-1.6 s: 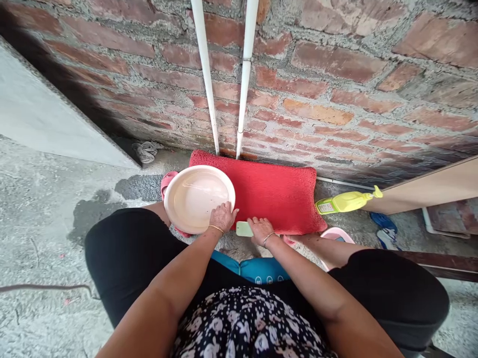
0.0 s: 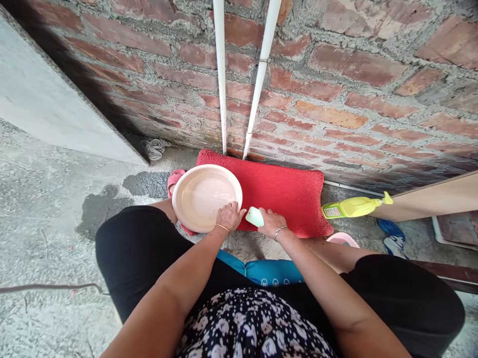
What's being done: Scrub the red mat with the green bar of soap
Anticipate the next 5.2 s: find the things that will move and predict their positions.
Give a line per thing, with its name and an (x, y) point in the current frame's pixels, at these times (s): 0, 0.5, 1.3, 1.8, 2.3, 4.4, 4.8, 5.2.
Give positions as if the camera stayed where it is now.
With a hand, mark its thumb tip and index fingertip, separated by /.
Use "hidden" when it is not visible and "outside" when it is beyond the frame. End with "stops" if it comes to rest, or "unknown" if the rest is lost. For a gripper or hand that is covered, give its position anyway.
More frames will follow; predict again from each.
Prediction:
pale green soap bar: (255, 217) (258, 208) (253, 218) (248, 201) (280, 215) (271, 218) (264, 210) (266, 206)
right hand: (259, 228)/(259, 211) (262, 219)/(263, 202) (260, 228)/(259, 213) (253, 212)/(254, 198) (281, 227)/(287, 214) (283, 209)/(282, 197) (265, 223)/(267, 212) (270, 218)/(270, 209)

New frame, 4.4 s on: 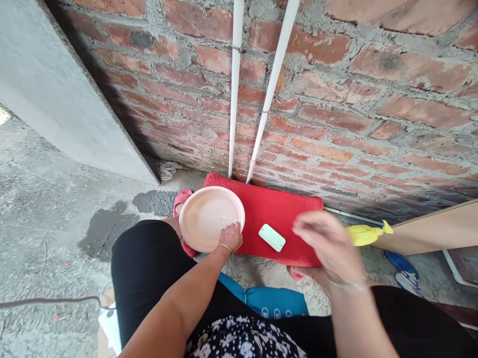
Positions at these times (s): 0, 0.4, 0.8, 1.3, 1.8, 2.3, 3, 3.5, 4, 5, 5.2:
pale green soap bar: (272, 238) (266, 234) (268, 229) (243, 190) (304, 204) (261, 184) (270, 196) (298, 204) (271, 204) (276, 210) (248, 201)
right hand: (283, 229)/(282, 219) (267, 246)/(269, 235) (272, 241)/(272, 233) (245, 199)/(247, 190) (297, 207)/(306, 205) (259, 191)/(262, 186) (267, 204)/(272, 197) (298, 212)/(300, 204) (270, 213)/(273, 205) (276, 218)/(280, 209) (249, 210)/(250, 200)

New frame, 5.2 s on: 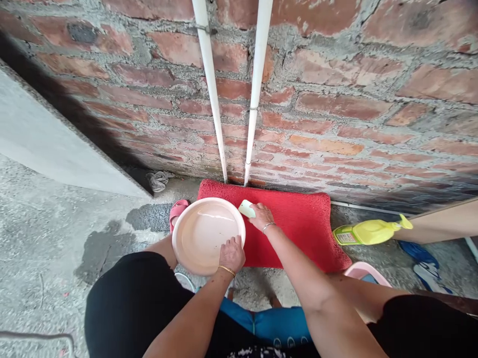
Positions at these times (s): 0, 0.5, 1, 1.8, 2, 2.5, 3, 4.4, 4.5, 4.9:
pale green soap bar: (247, 209) (313, 225) (291, 227) (300, 228) (335, 240) (304, 238) (337, 248) (351, 257) (346, 255) (282, 247)
right hand: (249, 219)/(249, 207) (315, 236)/(318, 224) (291, 239)/(295, 227) (301, 239)/(304, 228) (334, 250)/(340, 243) (311, 252)/(307, 233) (349, 263)/(341, 240) (361, 269)/(357, 255) (361, 268)/(356, 253) (293, 258)/(288, 239)

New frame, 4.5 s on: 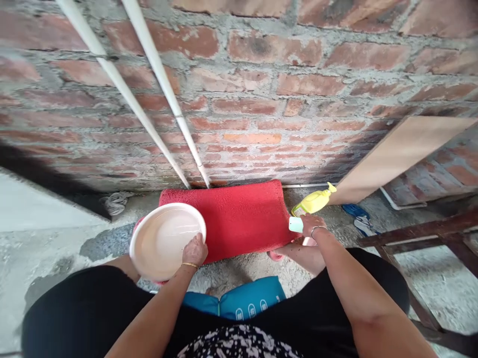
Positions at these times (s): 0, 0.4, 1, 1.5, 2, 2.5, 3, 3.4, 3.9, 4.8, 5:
pale green soap bar: (296, 225) (242, 232) (243, 244) (233, 252) (233, 255) (249, 244) (245, 234) (239, 230) (282, 226) (243, 249) (266, 246)
right hand: (306, 232)/(302, 221) (251, 239)/(246, 224) (248, 252)/(246, 237) (241, 261)/(235, 242) (243, 262)/(237, 247) (257, 252)/(255, 240) (253, 243)/(249, 227) (243, 241)/(244, 223) (283, 235)/(285, 223) (253, 259)/(249, 244) (273, 255)/(271, 242)

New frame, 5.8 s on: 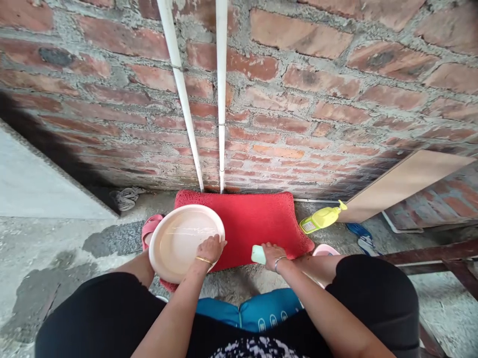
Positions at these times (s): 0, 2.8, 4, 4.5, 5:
pale green soap bar: (258, 255) (285, 221) (297, 227) (256, 237) (307, 234)
right hand: (268, 265)/(262, 248) (282, 229)/(287, 223) (298, 236)/(300, 227) (264, 247)/(258, 234) (315, 243)/(310, 232)

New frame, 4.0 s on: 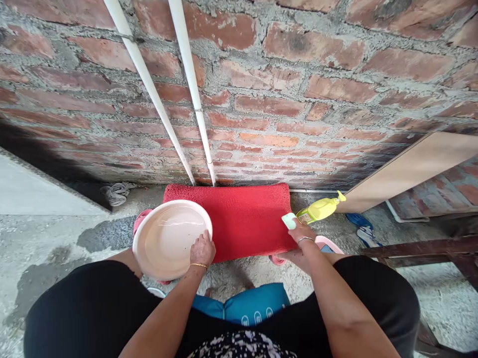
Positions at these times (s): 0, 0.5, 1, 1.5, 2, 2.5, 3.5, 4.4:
pale green soap bar: (289, 221) (246, 232) (300, 228) (295, 234) (301, 244) (295, 249) (290, 220) (286, 209)
right hand: (290, 230)/(293, 220) (253, 242)/(248, 228) (307, 237)/(303, 226) (305, 245)/(298, 230) (305, 253)/(301, 238) (303, 256)/(297, 246) (288, 227)/(288, 218) (282, 216)/(286, 208)

